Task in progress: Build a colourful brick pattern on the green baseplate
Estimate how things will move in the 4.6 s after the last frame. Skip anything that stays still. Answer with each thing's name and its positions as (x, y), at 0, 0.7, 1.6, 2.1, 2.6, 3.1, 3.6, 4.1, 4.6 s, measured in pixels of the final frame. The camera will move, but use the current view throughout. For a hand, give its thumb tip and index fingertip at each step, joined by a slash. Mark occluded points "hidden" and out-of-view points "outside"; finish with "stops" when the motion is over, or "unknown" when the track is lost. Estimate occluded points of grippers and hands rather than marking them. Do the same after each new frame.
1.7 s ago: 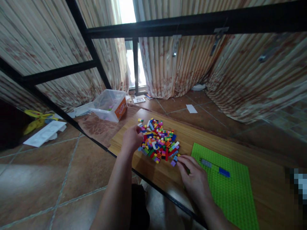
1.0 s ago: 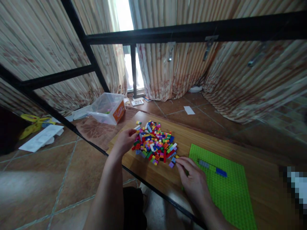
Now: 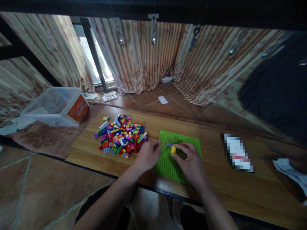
left hand: (161, 148)/(163, 146) (163, 148)/(166, 144) (165, 150)/(168, 142) (164, 149)/(167, 142) (165, 149)/(167, 142) (164, 149)/(166, 141) (163, 148)/(167, 141) (164, 143)/(169, 140) (166, 145)/(170, 146)
right hand: (173, 153)/(173, 146) (172, 152)/(173, 148) (172, 152)/(169, 152) (172, 154)/(167, 149) (173, 157)/(168, 149) (175, 158)/(166, 148) (176, 156)/(169, 148) (196, 147)/(192, 144) (183, 150)/(176, 148)

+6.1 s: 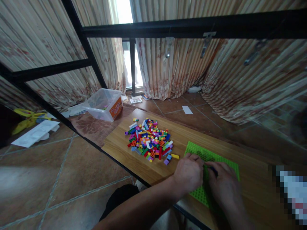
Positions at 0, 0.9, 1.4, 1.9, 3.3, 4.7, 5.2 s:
dark green brick: hidden hidden hidden hidden (196, 159) (194, 172) (195, 172)
left hand: (202, 169)/(204, 169) (128, 144)/(130, 140) (132, 146)/(136, 138) (133, 140)/(136, 133) (202, 161)/(199, 156) (190, 167)/(195, 168) (191, 167)/(196, 167)
right hand: (210, 168)/(205, 165) (209, 169)/(207, 167) (208, 168)/(206, 166) (207, 168)/(206, 166) (209, 170)/(206, 163) (197, 177)/(197, 170) (197, 177)/(197, 174)

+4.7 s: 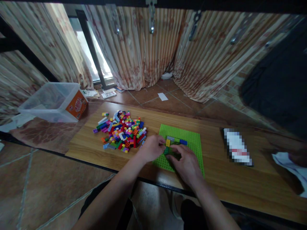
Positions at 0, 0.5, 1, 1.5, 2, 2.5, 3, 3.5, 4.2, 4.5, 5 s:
left hand: (163, 148)/(167, 147) (163, 147)/(168, 146) (163, 147)/(167, 145) (164, 147)/(167, 145) (163, 148)/(166, 146) (163, 148)/(166, 145) (164, 143)/(167, 147) (168, 145)/(168, 148) (162, 138)/(165, 143) (156, 125)/(158, 128) (138, 115)/(138, 118)
right hand: (169, 155)/(169, 149) (169, 154)/(169, 152) (169, 155)/(168, 150) (168, 153)/(166, 150) (168, 153)/(166, 150) (168, 153)/(167, 150) (177, 148)/(175, 147) (189, 145)/(187, 142) (194, 143)/(190, 140) (196, 140)/(193, 138) (153, 162)/(145, 159)

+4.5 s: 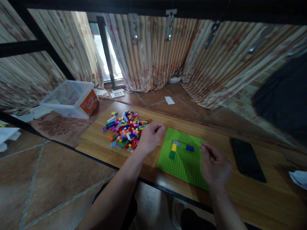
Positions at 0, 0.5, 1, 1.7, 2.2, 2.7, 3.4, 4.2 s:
left hand: (164, 128)/(165, 131) (148, 117)/(147, 120) (150, 119)/(148, 120) (154, 120)/(152, 121) (148, 118)/(147, 119) (142, 117)/(141, 118) (106, 112)/(104, 112) (82, 114)/(81, 113)
right hand: (204, 147)/(201, 144) (159, 165)/(152, 161) (148, 170)/(141, 167) (147, 171)/(141, 169) (150, 170)/(144, 167) (150, 167)/(144, 164) (144, 162)/(138, 160) (117, 148)/(114, 144)

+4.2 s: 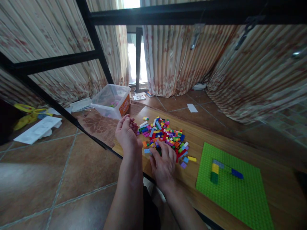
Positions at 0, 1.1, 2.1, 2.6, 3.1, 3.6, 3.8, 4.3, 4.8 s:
light grey brick: hidden (190, 151) (231, 165) (233, 184) (227, 186) (218, 185) (218, 184) (222, 186) (223, 182)
small lime green brick: hidden hidden (188, 147) (192, 156) hidden hidden hidden hidden hidden
left hand: (131, 118)/(128, 117) (193, 150)/(193, 152) (188, 151)/(191, 152) (192, 159)/(196, 162) (196, 164)/(200, 164) (210, 173)/(214, 175) (211, 176)/(215, 175) (209, 172)/(212, 167) (211, 173)/(212, 167)
right hand: (152, 155)/(150, 150) (195, 149)/(190, 144) (233, 166)/(233, 161) (233, 186)/(230, 181) (228, 190)/(225, 186) (219, 187)/(220, 187) (219, 188)/(220, 188) (225, 190)/(222, 186) (224, 186)/(222, 183)

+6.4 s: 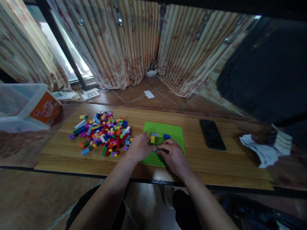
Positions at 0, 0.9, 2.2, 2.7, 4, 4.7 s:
left hand: (154, 148)/(150, 141) (153, 148)/(151, 141) (156, 150)/(151, 141) (156, 150)/(151, 141) (95, 115)/(94, 116) (87, 114)/(87, 116)
right hand: (158, 151)/(155, 149) (158, 151)/(156, 149) (158, 149)/(159, 152) (158, 150)/(160, 152) (109, 164)/(110, 169) (115, 160)/(114, 162)

